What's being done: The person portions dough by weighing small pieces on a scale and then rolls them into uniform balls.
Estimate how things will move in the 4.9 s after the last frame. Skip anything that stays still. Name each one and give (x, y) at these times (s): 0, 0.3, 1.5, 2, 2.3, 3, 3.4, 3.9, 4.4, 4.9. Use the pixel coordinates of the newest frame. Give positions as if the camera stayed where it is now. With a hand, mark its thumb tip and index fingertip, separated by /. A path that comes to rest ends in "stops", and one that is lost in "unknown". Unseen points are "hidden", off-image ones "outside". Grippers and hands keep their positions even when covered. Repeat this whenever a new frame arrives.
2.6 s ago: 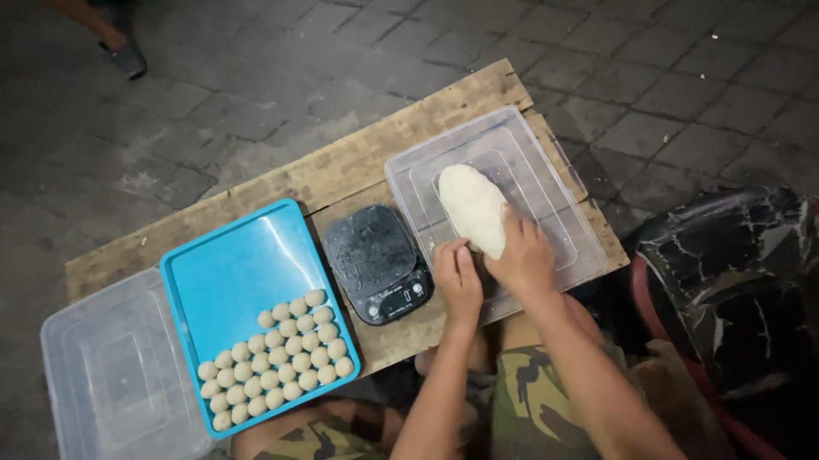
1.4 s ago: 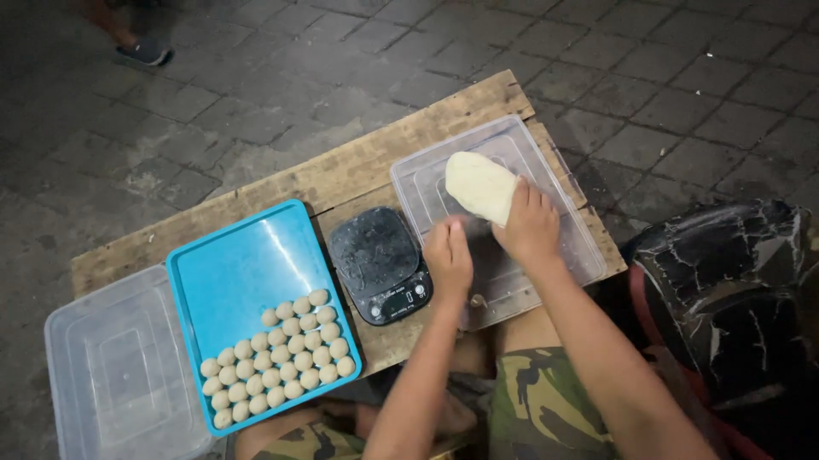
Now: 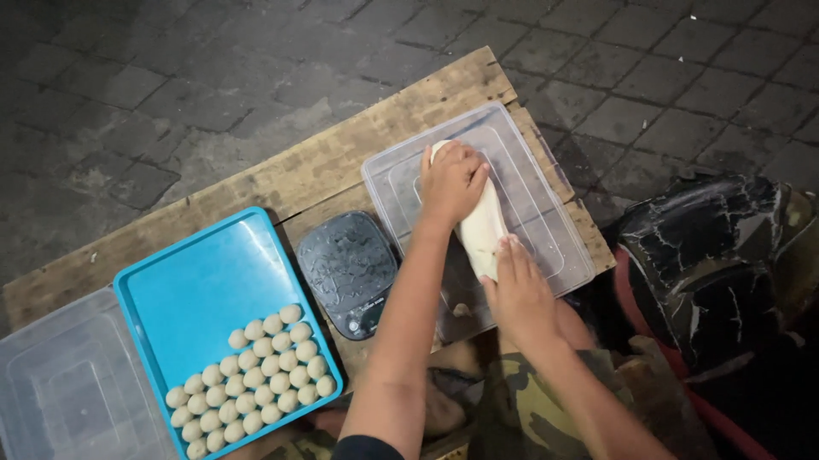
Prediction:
large log of pale dough: (473, 212) (471, 215) (469, 207) (473, 211) (471, 208) (469, 206) (473, 216) (469, 223) (470, 216) (475, 229)
left hand: (490, 168)/(485, 173) (463, 147)/(471, 141) (475, 167)/(485, 159) (482, 160)/(477, 164) (507, 203)/(497, 197) (466, 187)/(475, 164) (464, 167)/(462, 148) (506, 244)/(514, 216) (542, 273)/(525, 266) (557, 289)/(551, 281)
right hand: (480, 276)/(504, 243) (442, 215)/(482, 168) (454, 239)/(492, 186) (463, 265)/(493, 221) (461, 280)/(504, 219) (463, 256)/(509, 217) (472, 274)/(502, 237) (493, 311)/(530, 269) (524, 287)/(527, 281) (578, 287)/(578, 270)

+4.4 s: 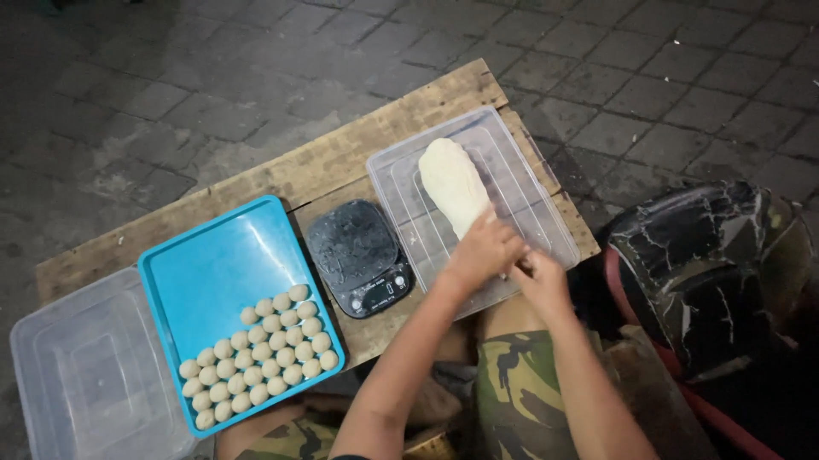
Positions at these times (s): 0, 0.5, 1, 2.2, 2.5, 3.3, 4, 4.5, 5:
left hand: (528, 252)/(513, 247) (542, 267)/(537, 260) (491, 351)/(491, 346) (519, 246)/(518, 214) (522, 231)/(512, 227) (487, 250)/(502, 230) (489, 241)/(505, 215) (508, 248)/(518, 231) (504, 243)/(513, 228)
right hand: (513, 269)/(515, 263) (560, 261)/(559, 244) (496, 285)/(497, 279) (476, 243)/(486, 222) (479, 264)/(494, 235) (496, 278)/(521, 237) (527, 263)/(539, 249) (507, 265)/(527, 253) (521, 272)/(512, 277)

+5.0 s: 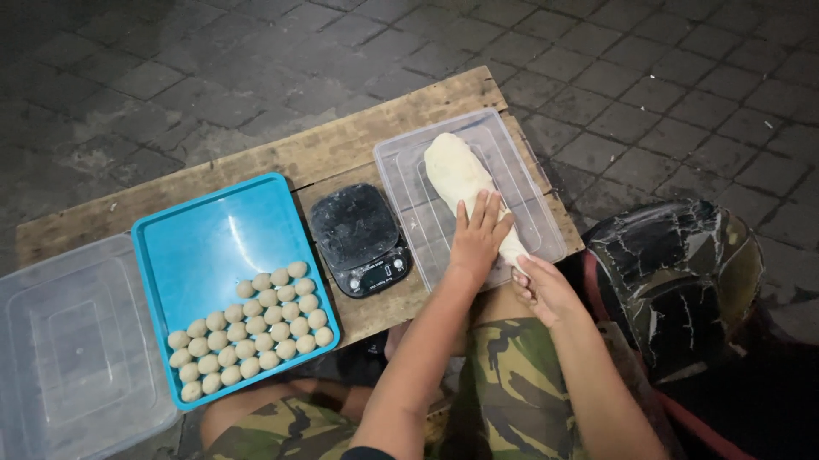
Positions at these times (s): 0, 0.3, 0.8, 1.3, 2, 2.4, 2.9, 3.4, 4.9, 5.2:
small dough portion: hidden (527, 268) (438, 282) (358, 239) (347, 232) stops
small dough pinch: hidden hidden hidden hidden hidden hidden hidden hidden (538, 262) (480, 264)
left hand: (502, 231)/(511, 217) (497, 237)/(511, 212) (441, 290)/(439, 282) (362, 247)/(355, 238) outside unknown
right hand: (517, 257)/(508, 263) (529, 266)/(515, 260) (458, 306)/(438, 273) (465, 272)/(467, 261) (506, 254)/(497, 249) (499, 252)/(496, 250) (513, 249)/(515, 249) (507, 251)/(506, 249) (544, 257)/(540, 259) (494, 275)/(486, 264)

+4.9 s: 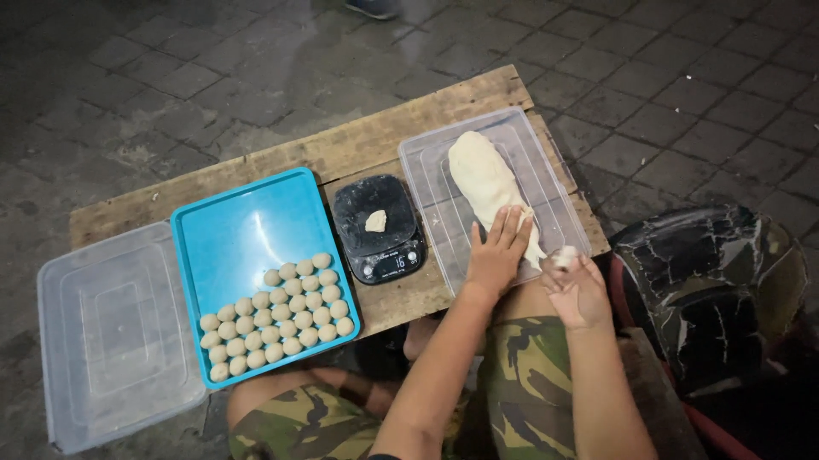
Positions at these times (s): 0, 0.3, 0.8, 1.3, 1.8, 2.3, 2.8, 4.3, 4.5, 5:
small dough pinch: (564, 259) (505, 260) (464, 281) (378, 215) hidden hidden hidden hidden hidden hidden
left hand: (518, 247)/(532, 220) (499, 278)/(504, 246) (461, 284)/(463, 273) (365, 218)/(362, 218) (365, 227)/(362, 229) (355, 330)/(367, 332) (359, 244)/(359, 234) (359, 373)/(382, 351) (352, 402)/(377, 352) (404, 397)/(386, 360)
right hand: (571, 255)/(567, 256) (519, 271)/(511, 261) (470, 295)/(467, 276) (512, 257)/(523, 237) (517, 255)/(522, 237) (519, 254)/(521, 237) (518, 256)/(521, 241) (373, 408)/(366, 343) outside/(352, 382) (378, 442)/(372, 372)

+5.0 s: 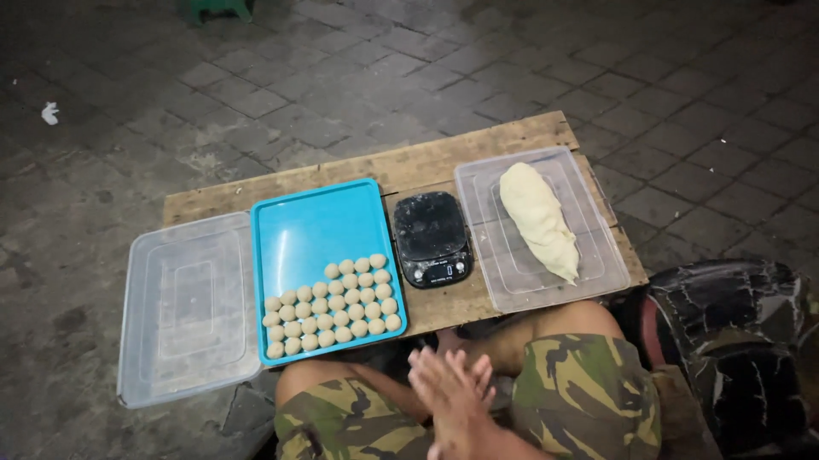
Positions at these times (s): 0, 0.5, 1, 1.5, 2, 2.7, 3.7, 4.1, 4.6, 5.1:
small dough portion: hidden (450, 406) (442, 398) (435, 390) (428, 382) (311, 270) (321, 277) stops
left hand: (456, 387)/(439, 354) (427, 375)/(450, 349) (446, 445)/(438, 368) (454, 375)/(457, 376) (440, 368)/(442, 371) (295, 259)/(311, 257) (310, 273)/(314, 264) (515, 253)/(521, 233) (581, 256)/(583, 234) (561, 272)/(572, 255)
right hand: (441, 412)/(439, 350) (447, 407)/(450, 342) (445, 430)/(441, 358) (481, 378)/(488, 331) (477, 354)/(485, 318) (461, 350)/(465, 322) (526, 309)/(526, 293) (552, 283)/(592, 249) (568, 282)/(578, 268) (569, 278)/(582, 272)

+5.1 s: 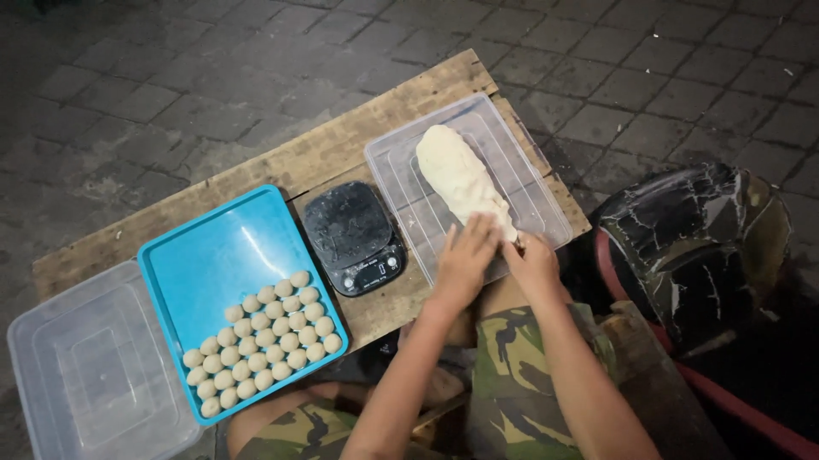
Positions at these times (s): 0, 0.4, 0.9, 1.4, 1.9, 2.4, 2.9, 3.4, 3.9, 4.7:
small dough portion: hidden hidden hidden hidden hidden hidden (519, 258) (464, 270) (348, 233) (339, 227)
left hand: (490, 249)/(498, 227) (489, 249)/(504, 224) (466, 239)/(474, 197) (501, 224)/(504, 198) (521, 208)/(509, 201) (521, 211)/(511, 199) (514, 211)/(509, 192) (466, 271)/(466, 262) (349, 236)/(333, 217) (444, 411)/(433, 416)
right hand: (505, 244)/(518, 233) (503, 256)/(521, 233) (498, 235)/(499, 207) (499, 233)/(501, 222) (510, 248)/(528, 225) (520, 258)/(517, 266) (525, 260)/(513, 256) (474, 289)/(468, 264) (482, 267)/(499, 240) (509, 260)/(529, 244)

